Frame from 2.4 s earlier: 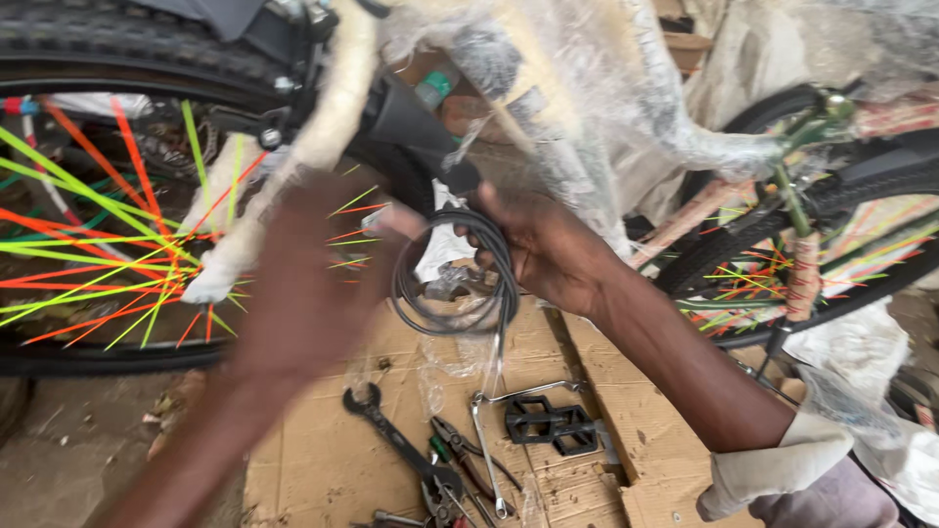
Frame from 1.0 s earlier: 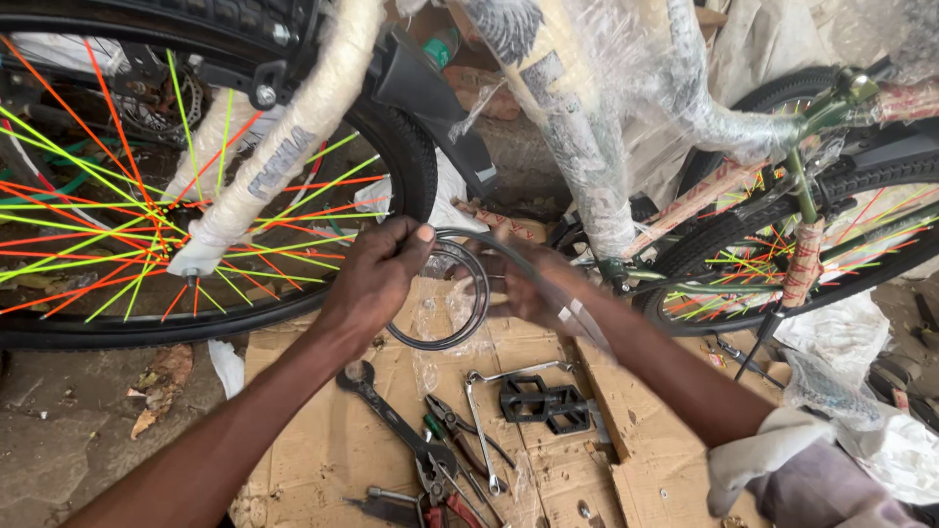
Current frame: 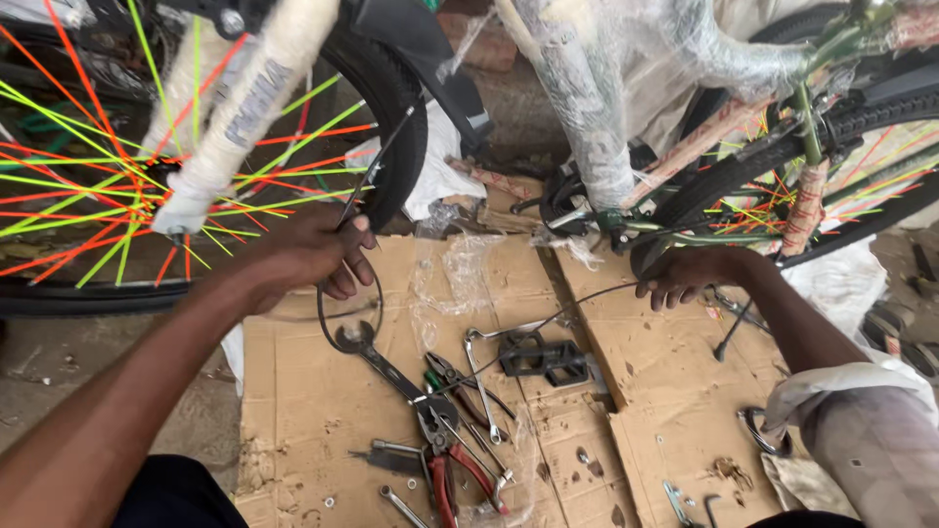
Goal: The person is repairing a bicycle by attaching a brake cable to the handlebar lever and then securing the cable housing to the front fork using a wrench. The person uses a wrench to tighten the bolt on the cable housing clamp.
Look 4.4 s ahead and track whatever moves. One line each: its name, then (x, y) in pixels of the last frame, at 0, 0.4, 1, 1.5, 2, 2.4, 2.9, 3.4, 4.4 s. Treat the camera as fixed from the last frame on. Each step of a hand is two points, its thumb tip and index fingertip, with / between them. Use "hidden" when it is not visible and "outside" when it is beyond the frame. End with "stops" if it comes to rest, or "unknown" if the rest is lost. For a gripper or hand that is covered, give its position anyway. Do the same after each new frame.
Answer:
cream bicycle wrapped in plastic: (550, 37) (550, 37) (550, 37) (550, 37) (550, 37) outside outside outside outside
short black cable housing: (580, 301) (536, 273) (455, 170) (498, 348) (472, 262) (457, 215) hidden hidden hidden
long black brake cable: (352, 286) (363, 259) (261, 260) (411, 322) (288, 268) stops
left hand: (364, 225)/(362, 250) (484, 300)/(439, 207) (407, 204)/(414, 206) (426, 270)/(418, 261) outside outside outside outside outside
right hand: (650, 285)/(643, 294) (678, 208)/(645, 211) (588, 186)/(579, 116) (469, 301)/(458, 298) (457, 20)/outside outside outside outside (381, 16)/outside

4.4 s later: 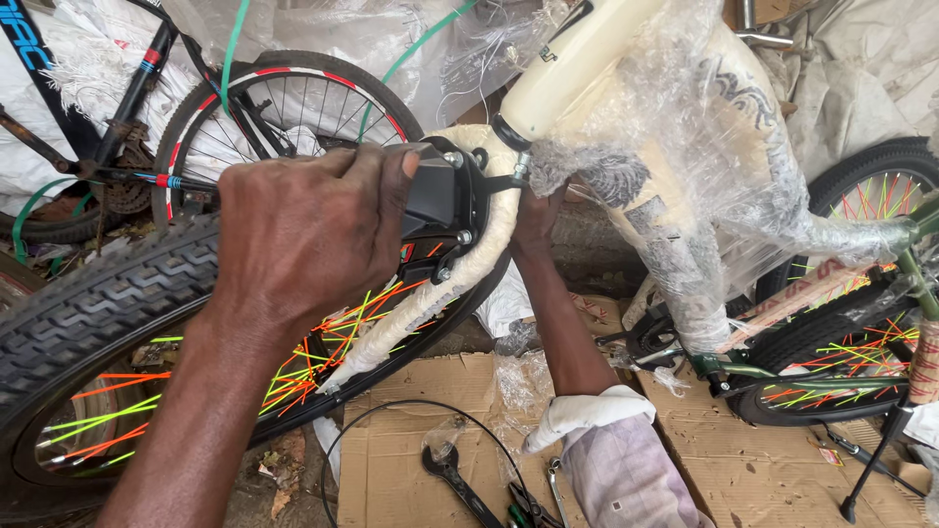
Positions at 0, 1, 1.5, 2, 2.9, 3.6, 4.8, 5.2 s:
cream bicycle wrapped in plastic: (646, 205) (650, 205) (611, 202) (641, 200) (664, 212) (668, 205) (683, 213) (697, 212)
short black cable housing: hidden (741, 460) (814, 406) (893, 347) hidden hidden outside outside
left hand: (407, 158)/(374, 189) (399, 316)/(310, 260) (395, 291)/(329, 208) (416, 305)/(335, 236) outside outside outside outside
right hand: (500, 186)/(511, 168) (751, 163)/(736, 147) outside outside outside outside outside unknown

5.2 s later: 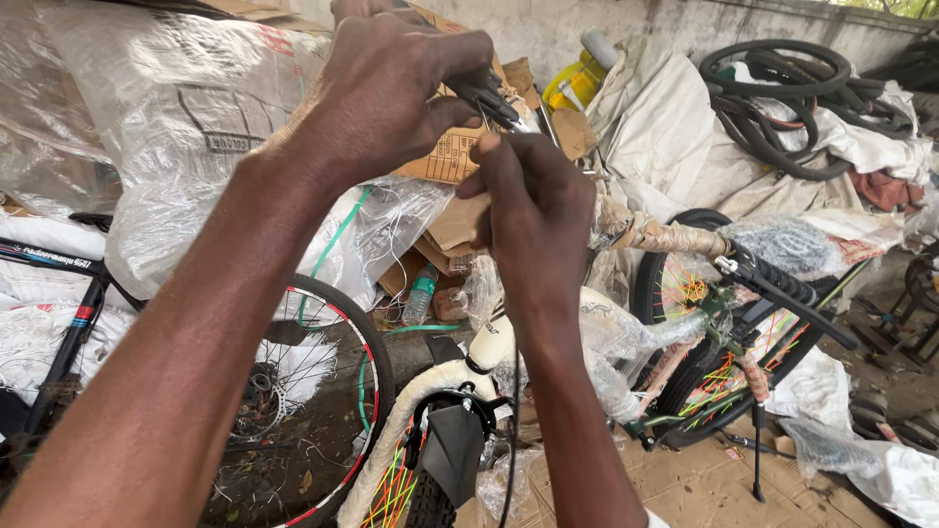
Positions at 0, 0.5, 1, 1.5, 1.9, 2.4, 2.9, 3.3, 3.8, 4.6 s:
cream bicycle wrapped in plastic: (594, 352) (553, 347) (570, 347) (589, 349) (588, 348) (588, 353) (596, 354) (594, 351) (589, 345) (584, 348)
short black cable housing: (516, 381) (563, 338) (604, 300) (577, 359) (633, 315) (606, 322) (633, 337) (570, 325) (628, 335) (605, 321)
thin silver brake wire: (484, 117) (480, 93) (548, 121) (530, 151) (510, 115) (521, 126) (492, 111) (513, 131) (486, 109) (499, 120)
left hand: (477, 105)/(470, 86) (462, 99)/(462, 78) (463, 99)/(468, 79) (496, 112)/(494, 88) (474, 101)/(483, 84) (477, 104)/(478, 78) (470, 100)/(482, 77) (488, 106)/(477, 85) (465, 91)/(474, 69) (467, 96)/(466, 70)
right hand: (487, 129)/(469, 146) (492, 88)/(496, 100) (559, 151)/(559, 155) (524, 112)/(506, 112) (505, 110)/(493, 130) (511, 106)/(485, 121) (498, 99)/(489, 98) (497, 108)/(470, 121) (493, 106)/(478, 97) (493, 101)/(470, 113)

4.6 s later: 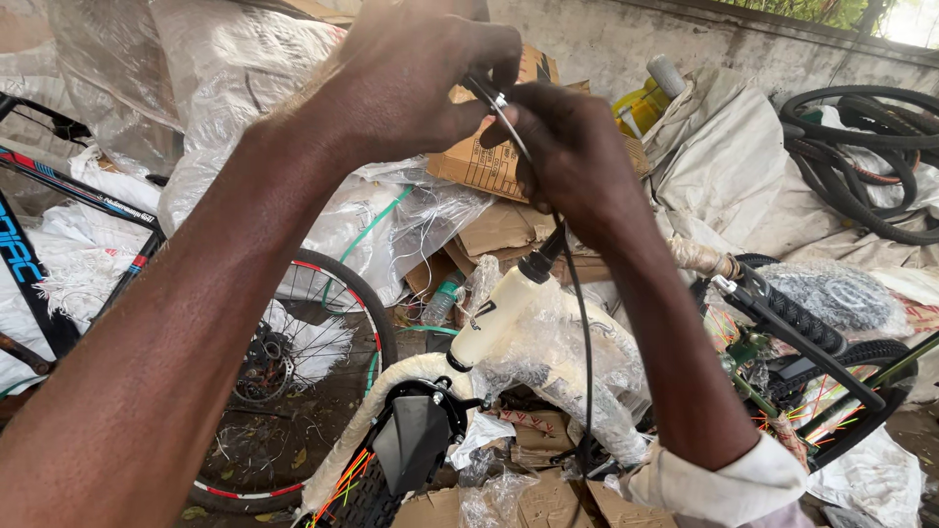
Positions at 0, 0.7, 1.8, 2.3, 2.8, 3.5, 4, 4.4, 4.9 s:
cream bicycle wrapped in plastic: (565, 378) (559, 372) hidden hidden (611, 388) (597, 389) (582, 402) (581, 418) (567, 411)
short black cable housing: (587, 352) (623, 366) hidden outside stops
thin silver brake wire: (514, 132) (488, 117) hidden hidden (693, 213) (649, 129) outside (799, 129) (640, 134)
right hand: (507, 112)/(487, 122) (496, 117)/(494, 125) outside (834, 525)/(822, 523) (831, 499)/(831, 489) (711, 410)/(692, 398) (706, 269)/(679, 259) (683, 189)/(667, 204) (649, 116)/(646, 111)

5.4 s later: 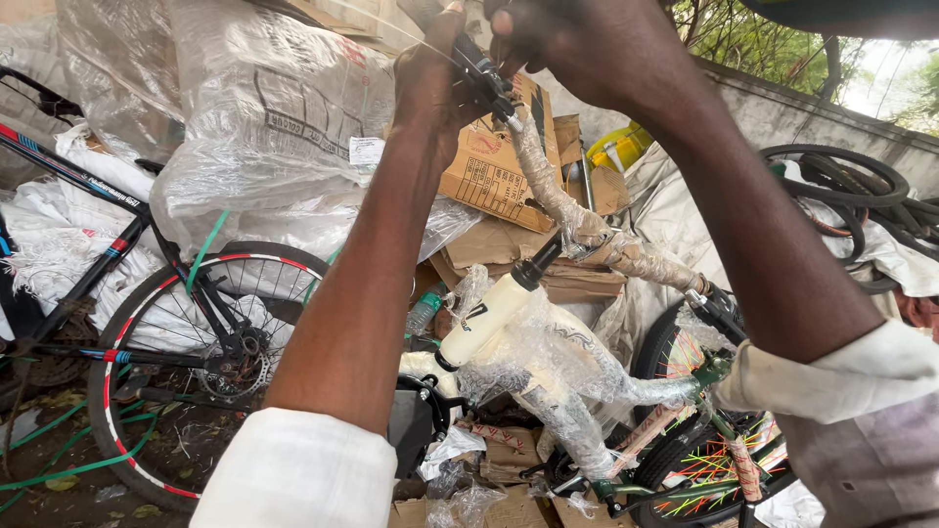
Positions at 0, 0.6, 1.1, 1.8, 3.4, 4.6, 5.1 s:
thin silver brake wire: (403, 32) (413, 33) (420, 35) (428, 38) hidden (537, 194) (545, 273)
right hand: (504, 21)/(507, 16) (479, 39)/(496, 44) (459, 35)/(484, 32) (488, 28)/(494, 31) (748, 305)/(745, 310) (578, 416)/(608, 382) (502, 400)/(505, 384)

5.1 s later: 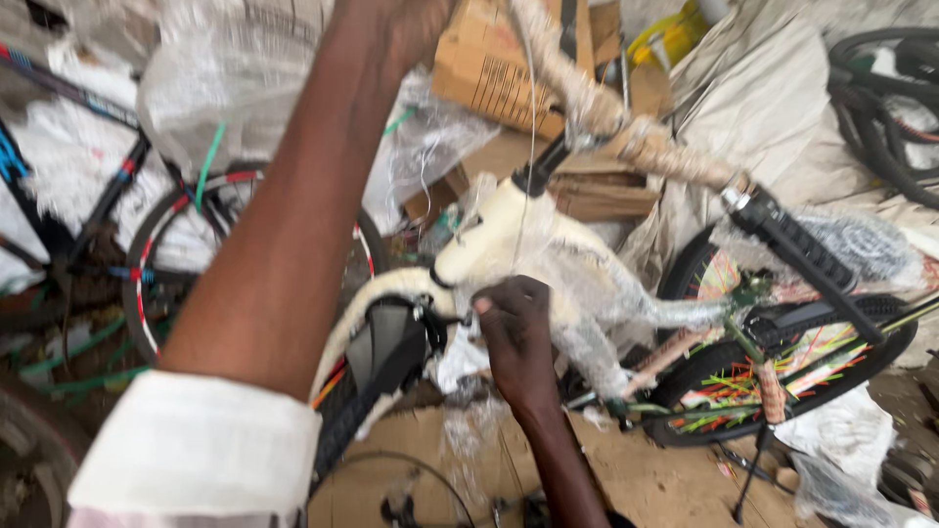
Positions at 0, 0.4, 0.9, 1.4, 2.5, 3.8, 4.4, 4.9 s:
short black cable housing: (529, 452) (529, 452) (529, 452) hidden (477, 520) outside outside outside
thin silver brake wire: (528, 169) (524, 273) hidden hidden (453, 422) (472, 400) (525, 391) (538, 295)
right hand: (486, 306)/(491, 293) (520, 387)/(502, 376) (503, 427)/(493, 424) (497, 484)/(477, 469) (487, 501)/(467, 467) (518, 485)/(502, 464) (528, 467)/(515, 468) (541, 420)/(529, 403)

